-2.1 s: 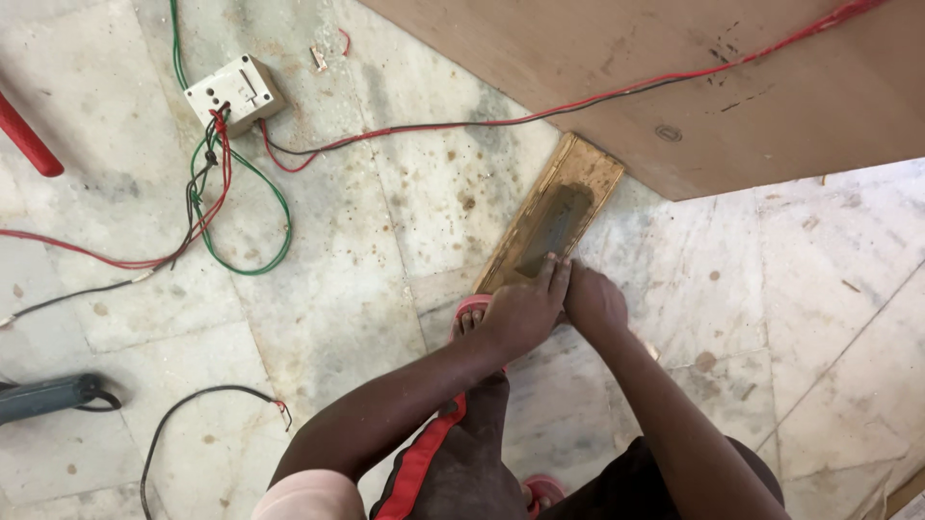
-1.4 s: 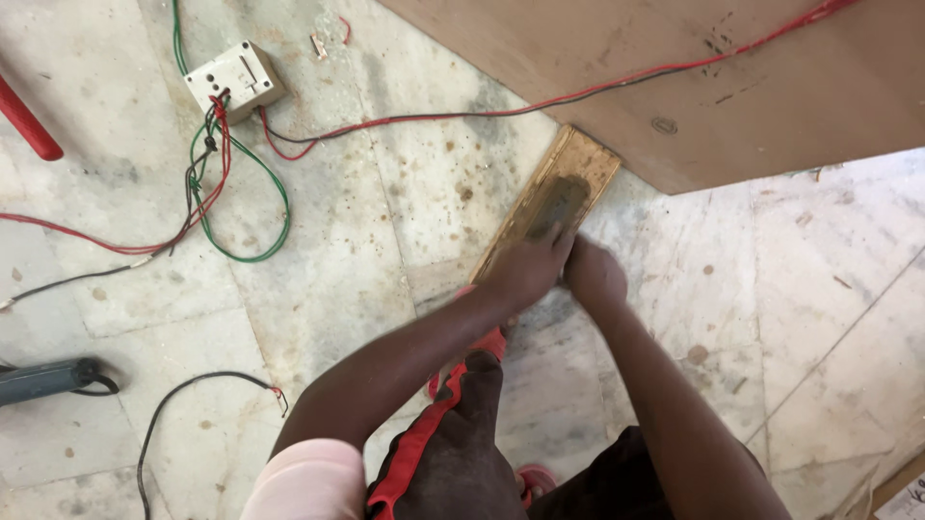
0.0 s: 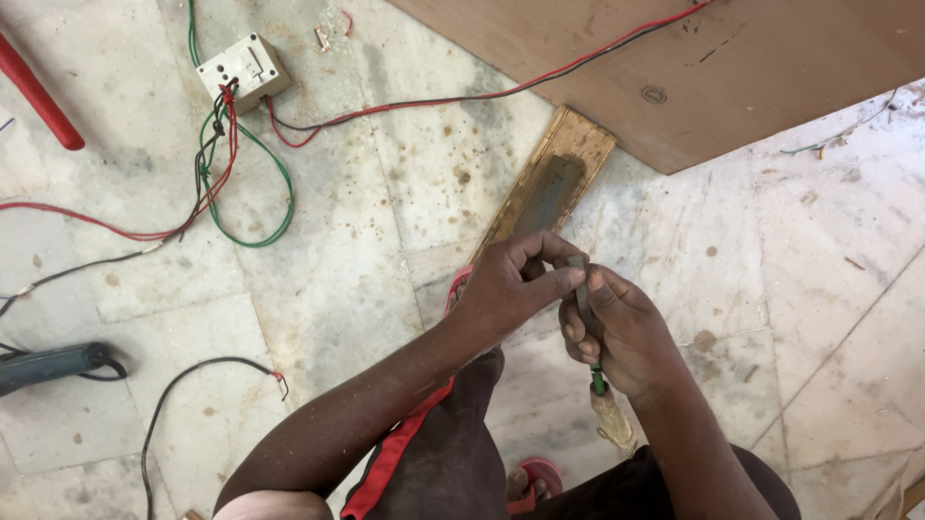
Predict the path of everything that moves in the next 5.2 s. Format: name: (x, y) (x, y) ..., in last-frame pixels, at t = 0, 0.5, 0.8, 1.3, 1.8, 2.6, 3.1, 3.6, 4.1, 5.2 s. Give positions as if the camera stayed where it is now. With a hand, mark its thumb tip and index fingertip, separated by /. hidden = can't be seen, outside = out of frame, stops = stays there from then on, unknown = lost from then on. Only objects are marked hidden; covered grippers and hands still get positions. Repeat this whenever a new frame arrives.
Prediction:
chisel with green and pale handle: (594, 361) (595, 360) (599, 364) (594, 364) (593, 363) (590, 279) (585, 281) (581, 280) (581, 278) (572, 308)
left hand: (577, 278)/(576, 265) (567, 242)/(566, 273) (531, 229)/(576, 255) (572, 275)/(580, 257) (570, 274)/(575, 254) (563, 269)/(559, 211) (566, 260)/(566, 220) (564, 256)/(560, 222) (557, 253)/(556, 219) (539, 236)/(535, 192)
right hand: (601, 266)/(569, 290) (597, 270)/(564, 297) (604, 270)/(570, 296) (602, 270)/(571, 297) (598, 270)/(568, 295) (591, 279)/(597, 285) (580, 287)/(605, 285) (578, 286)/(595, 291) (577, 285)/(596, 291) (589, 344)/(582, 303)

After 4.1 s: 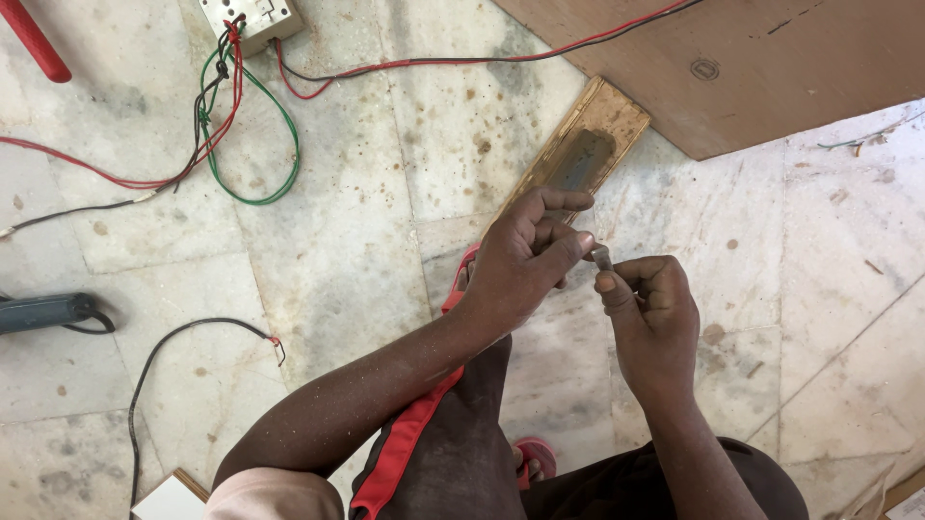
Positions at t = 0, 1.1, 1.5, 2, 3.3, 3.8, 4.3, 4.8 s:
chisel with green and pale handle: (606, 269) (590, 298) (615, 272) (612, 269) (608, 276) (614, 257) (623, 235) (610, 272)
left hand: (585, 241)/(585, 203) (564, 220)/(560, 171) (545, 269)/(556, 233) (567, 303)/(577, 231) (569, 303)/(586, 220) (562, 297)/(586, 214) (572, 281)/(593, 198) (565, 300)/(592, 219)
right hand: (600, 275)/(619, 283) (604, 336)/(598, 292) (630, 296)/(616, 263) (622, 297)/(598, 253) (617, 294)/(604, 248) (617, 282)/(606, 241) (619, 269)/(613, 222) (615, 287)/(607, 243)

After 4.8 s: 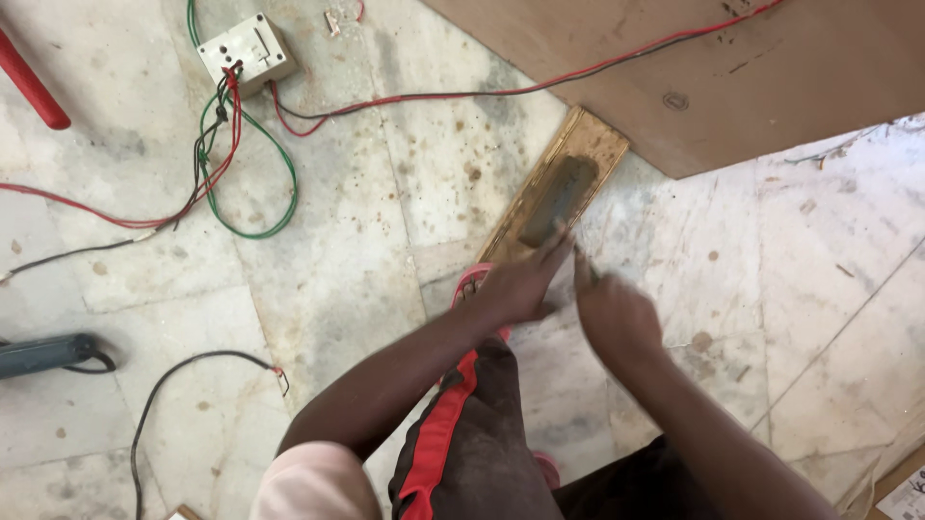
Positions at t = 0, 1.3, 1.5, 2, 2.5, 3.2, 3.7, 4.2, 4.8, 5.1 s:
chisel with green and pale handle: (591, 273) (597, 261) (600, 261) (602, 263) (590, 278) (595, 248) (591, 281) (591, 281) (604, 246) (606, 248)
left hand: (553, 304)/(571, 226) (559, 305)/(574, 229) (565, 298)/(576, 215) (564, 293)/(569, 215) (554, 309)/(565, 230) (557, 283)/(568, 208) (552, 303)/(568, 227) (543, 307)/(560, 238) (568, 279)/(578, 203) (565, 283)/(578, 207)
right hand: (597, 286)/(586, 247) (604, 289)/(589, 247) (603, 281)/(591, 240) (604, 285)/(598, 247) (616, 304)/(594, 263) (612, 282)/(595, 242) (611, 308)/(592, 266) (610, 309)/(590, 268) (616, 275)/(602, 241) (620, 279)/(606, 246)

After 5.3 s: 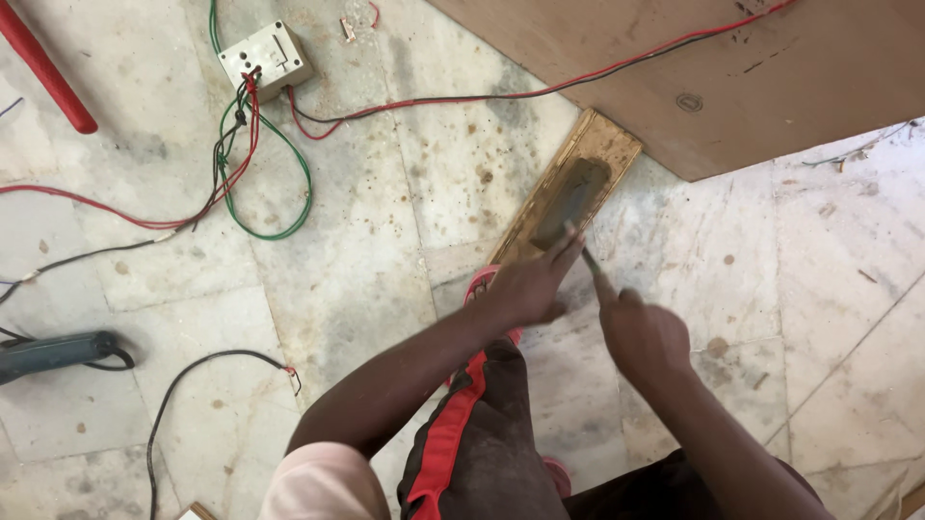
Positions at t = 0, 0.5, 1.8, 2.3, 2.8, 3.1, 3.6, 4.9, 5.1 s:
chisel with green and pale handle: (603, 285) (604, 272) (614, 241) (615, 297) (603, 337) stops
left hand: (566, 302)/(582, 226) (553, 299)/(577, 225) (579, 274)/(592, 198) (538, 268)/(535, 253) (582, 306)/(578, 303) (580, 311)/(574, 307) (580, 299)/(576, 287) (551, 258)/(576, 281) (567, 286)/(583, 277)
right hand: (622, 303)/(602, 262) (624, 304)/(603, 262) (630, 271)/(618, 233) (633, 324)/(618, 299) (611, 359)/(590, 321) (600, 353)/(584, 327) (597, 343)/(589, 321) (601, 343)/(588, 322) (605, 344)/(587, 325)

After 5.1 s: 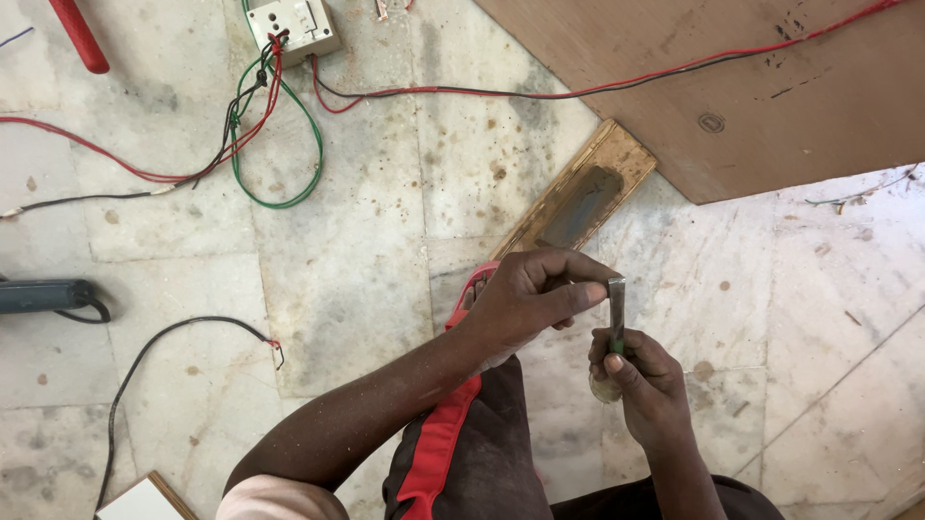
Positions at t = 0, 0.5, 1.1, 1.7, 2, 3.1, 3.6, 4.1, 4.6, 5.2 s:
chisel with green and pale handle: (616, 342) (616, 347) (614, 347) (613, 348) (613, 342) (622, 265) (625, 266) (633, 251) (636, 247) (625, 264)
left hand: (596, 291)/(610, 284) (595, 290)/(616, 252) (592, 278)/(599, 242) (583, 277)/(596, 247) (578, 279)/(588, 242) (572, 290)/(565, 277) (566, 290)/(562, 276) (569, 277)/(570, 259) (581, 284)/(576, 255) (566, 298)/(563, 270)
right hand: (614, 357)/(597, 336) (613, 362)/(597, 342) (610, 362)/(602, 339) (611, 364)/(595, 342) (615, 356)/(595, 335) (625, 272)/(634, 276) (630, 274)/(639, 277) (636, 262)/(643, 266) (634, 262)/(644, 266) (627, 271)/(638, 276)

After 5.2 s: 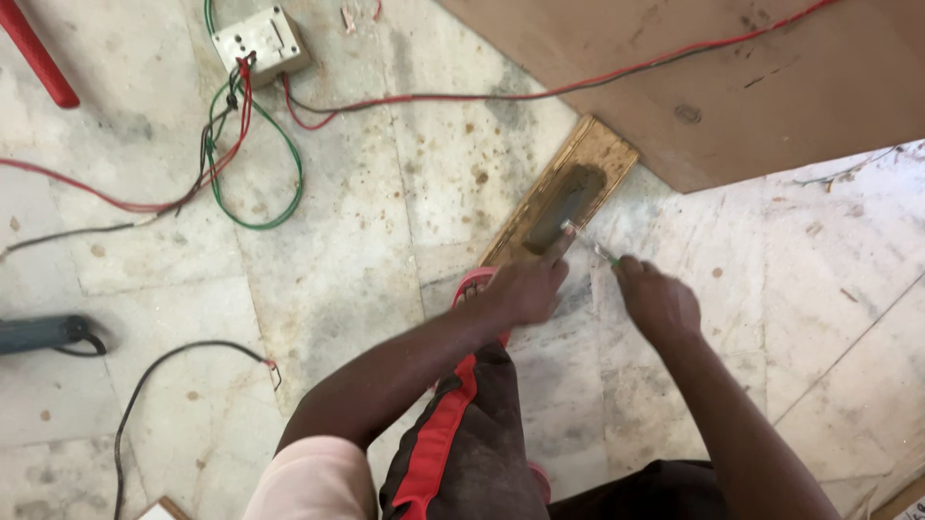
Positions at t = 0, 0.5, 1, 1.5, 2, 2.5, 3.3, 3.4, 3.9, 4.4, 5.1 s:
chisel with green and pale handle: (614, 263) (623, 247) (619, 264) (619, 258) (621, 287) (608, 280) (614, 270) (608, 271) (611, 258) (589, 302) (602, 273)
left hand: (557, 302)/(553, 273) (574, 287)/(568, 255) (568, 295)/(563, 265) (560, 297)/(555, 267) (569, 323)/(560, 292) (565, 319)/(556, 290) (579, 301)/(567, 279) (571, 309)/(561, 286) (567, 296)/(559, 273) (547, 329)/(535, 308) (559, 309)/(555, 281)
right hand: (617, 270)/(629, 273) (624, 259)/(636, 263) (620, 267)/(632, 271) (622, 267)/(635, 271) (600, 298)/(603, 288) (605, 290)/(597, 254) (621, 279)/(605, 236) (619, 288)/(603, 242) (621, 273)/(603, 230) (594, 305)/(588, 283) (601, 270)/(597, 267)

